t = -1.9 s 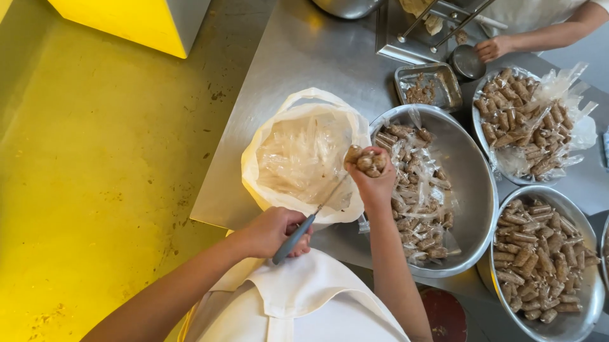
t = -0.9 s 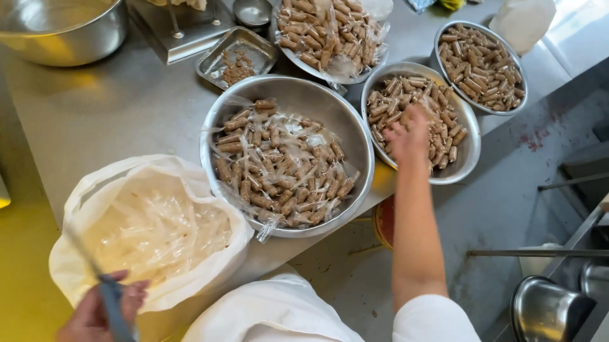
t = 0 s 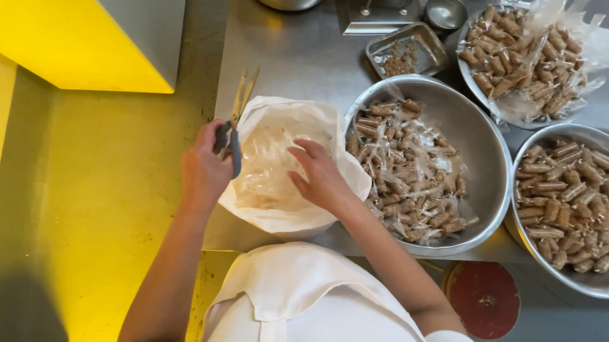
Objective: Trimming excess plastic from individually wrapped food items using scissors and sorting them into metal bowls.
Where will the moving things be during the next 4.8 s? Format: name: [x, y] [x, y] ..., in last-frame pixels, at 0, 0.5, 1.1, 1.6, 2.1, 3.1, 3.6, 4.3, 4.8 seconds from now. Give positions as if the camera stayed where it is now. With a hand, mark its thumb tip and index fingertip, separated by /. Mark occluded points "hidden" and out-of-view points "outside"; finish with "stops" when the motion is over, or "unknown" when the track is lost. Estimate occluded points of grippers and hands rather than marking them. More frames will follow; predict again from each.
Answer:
grey-handled scissors: [233, 125] [215, 115] [198, 157] [216, 167] [235, 178] [300, 179] [311, 175] [312, 193] [312, 206]
bunch of plastic-wrapped brown rolls: hidden hidden hidden hidden hidden [438, 148] [459, 181] [453, 169] [511, 156]
left hand: [234, 153]/[226, 124] [223, 132]/[208, 106] [216, 159]/[200, 140] unknown
right hand: [290, 174]/[288, 151] [278, 213]/[282, 198] [307, 190]/[293, 185] [393, 213]/[385, 199] [387, 223]/[388, 216] [437, 159]/[447, 147] [457, 186]/[464, 188] [447, 176]/[460, 172] [512, 156]/[504, 141]

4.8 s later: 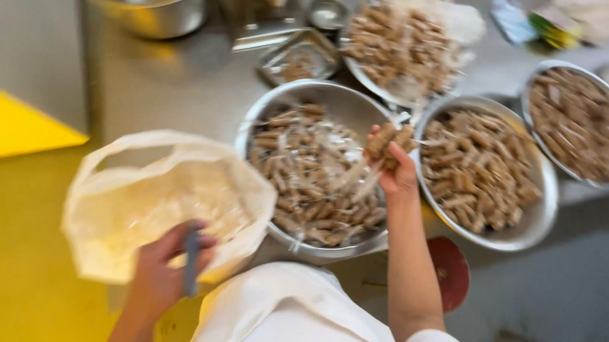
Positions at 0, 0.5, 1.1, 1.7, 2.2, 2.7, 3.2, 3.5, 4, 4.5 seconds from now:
grey-handled scissors: [191, 249] [185, 280] [165, 299] [152, 301] [150, 294] [118, 304] [159, 304] [168, 294] [170, 291] [166, 283]
bunch of plastic-wrapped brown rolls: [389, 144] [243, 191] [215, 221] [204, 204] [192, 222] [216, 209] [199, 182] [211, 179] [214, 184] [220, 192]
left hand: [212, 257]/[202, 226] [188, 309]/[184, 295] [162, 326]/[166, 319] [158, 328]/[167, 321] [152, 323]/[160, 318] [127, 326]/[134, 327] [166, 330]/[186, 331] [178, 314]/[191, 320] [182, 312]/[196, 316] [177, 299]/[191, 301]
right hand: [389, 145]/[381, 132] [239, 222]/[233, 187] [221, 241]/[206, 216] [216, 205]/[203, 191] [198, 208]/[180, 207] [219, 211]/[202, 202] [189, 177]/[191, 165] [203, 177]/[207, 168] [205, 179]/[210, 168] [212, 189]/[213, 179]

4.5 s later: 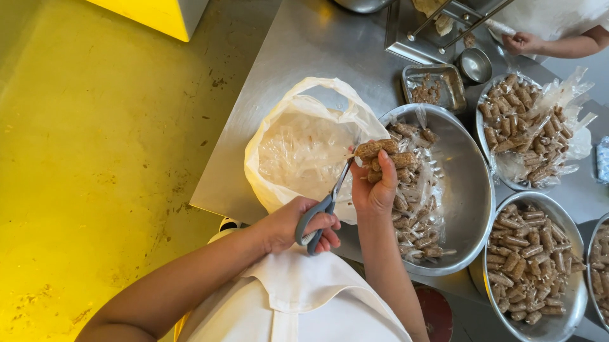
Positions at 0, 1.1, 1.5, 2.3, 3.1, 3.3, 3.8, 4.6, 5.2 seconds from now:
grey-handled scissors: [326, 203] [319, 202] [304, 192] [393, 192] [380, 187] [375, 186] [381, 184] [387, 198] [355, 218]
bunch of plastic-wrapped brown rolls: [383, 159] [376, 164] [456, 208] hidden hidden hidden hidden hidden hidden
bunch of plastic-wrapped brown rolls: hidden hidden hidden hidden [410, 129] [445, 119] [452, 127] [436, 202] [475, 197]
left hand: [335, 220]/[336, 228] [324, 217]/[324, 227] [310, 204]/[310, 214] [403, 209]/[399, 212] [392, 203]/[388, 206] [388, 200]/[384, 204] [393, 198]/[390, 200] [397, 217]/[392, 216] [361, 237]/[363, 221]
right hand: [380, 153]/[381, 146] [372, 157]/[375, 161] [463, 200]/[461, 201] [452, 177]/[449, 174] [413, 145]/[409, 127] [443, 128]/[442, 120] [447, 140]/[457, 126] [433, 212]/[434, 203] [462, 191]/[474, 189]

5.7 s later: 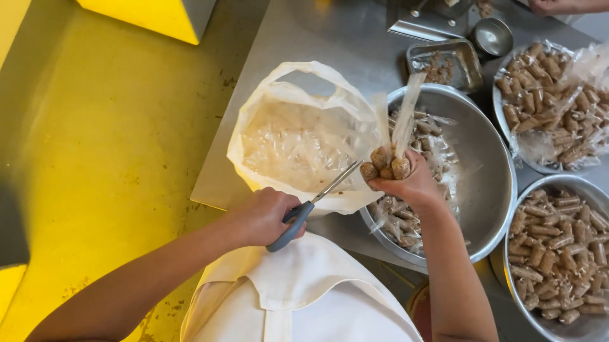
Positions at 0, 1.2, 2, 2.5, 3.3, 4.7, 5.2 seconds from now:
grey-handled scissors: [307, 206] [283, 203] [280, 202] [270, 192] [314, 214] [312, 206] [312, 201]
bunch of plastic-wrapped brown rolls: [385, 164] [353, 176] [345, 162] [359, 140] [372, 133] [365, 143] [362, 148]
left hand: [304, 229]/[296, 222] [275, 227]/[271, 226] [276, 225]/[278, 227] [275, 216]/[279, 216] [321, 232]/[322, 245] [319, 225]/[321, 236] [320, 217]/[323, 228]
right hand: [370, 186]/[380, 155] [345, 198]/[344, 165] [342, 177]/[338, 155] [344, 149]/[346, 126] [371, 126]/[372, 131] [374, 153]/[365, 119] [368, 147]/[369, 141]

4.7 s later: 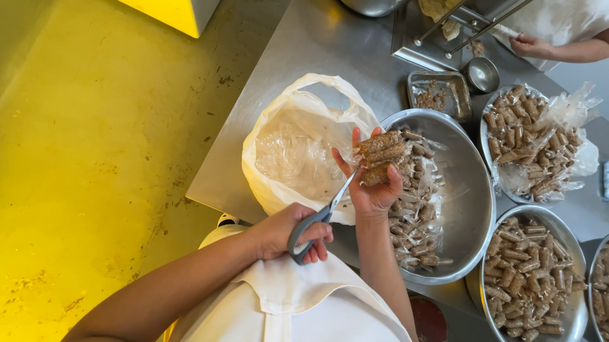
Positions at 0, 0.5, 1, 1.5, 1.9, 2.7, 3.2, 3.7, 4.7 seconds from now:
grey-handled scissors: [324, 212] [325, 207] [323, 212] [312, 208] [294, 192] [317, 188] [343, 190] [352, 198] [355, 206]
bunch of plastic-wrapped brown rolls: [381, 157] [375, 161] [370, 161] [357, 161] [378, 159] hidden hidden hidden hidden
bunch of plastic-wrapped brown rolls: hidden hidden hidden hidden hidden hidden hidden [407, 197] [428, 197]
left hand: [331, 231]/[330, 241] [333, 223]/[333, 234] [328, 234]/[329, 242] [319, 225]/[318, 236] [305, 207]/[304, 216] [324, 205]/[323, 211] [351, 206]/[348, 212] [361, 214]/[359, 218] [363, 223]/[360, 225]
right hand: [389, 167]/[383, 134] [380, 160]/[382, 155] [378, 158]/[374, 151] [366, 157]/[360, 150] [387, 157]/[381, 145] [462, 218]/[468, 213] [433, 204]/[433, 188] [396, 201]/[405, 188] [426, 206]/[428, 195]

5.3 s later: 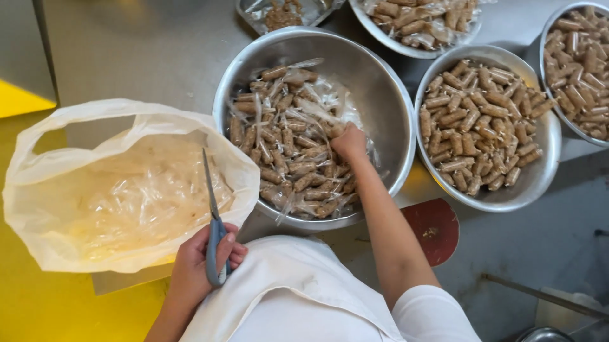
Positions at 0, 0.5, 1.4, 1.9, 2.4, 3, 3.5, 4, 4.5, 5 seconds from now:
grey-handled scissors: [215, 220] [218, 215] [234, 247] [161, 255] [159, 266] [165, 255] [166, 267] [150, 272] [118, 313] [142, 289]
bunch of plastic-wrapped brown rolls: [336, 133] [375, 107] [295, 128] [204, 161] [181, 187] [164, 203] [182, 178] [178, 205] [152, 163] [175, 159]
left hand: [232, 235]/[237, 233] [235, 229]/[238, 228] [233, 274]/[237, 262] [173, 288]/[174, 283] [170, 298]/[174, 294] [174, 290]/[177, 285] [168, 302]/[177, 292] [156, 302]/[155, 299] outside [152, 311]/[170, 316]
right hand: [335, 141]/[344, 134] [367, 105]/[364, 101] [279, 145]/[285, 125] [207, 171]/[200, 145] [195, 176]/[178, 173] [175, 183]/[159, 187] [204, 168]/[176, 164] [202, 192]/[169, 192] [137, 167]/[138, 159] [159, 157]/[159, 140]

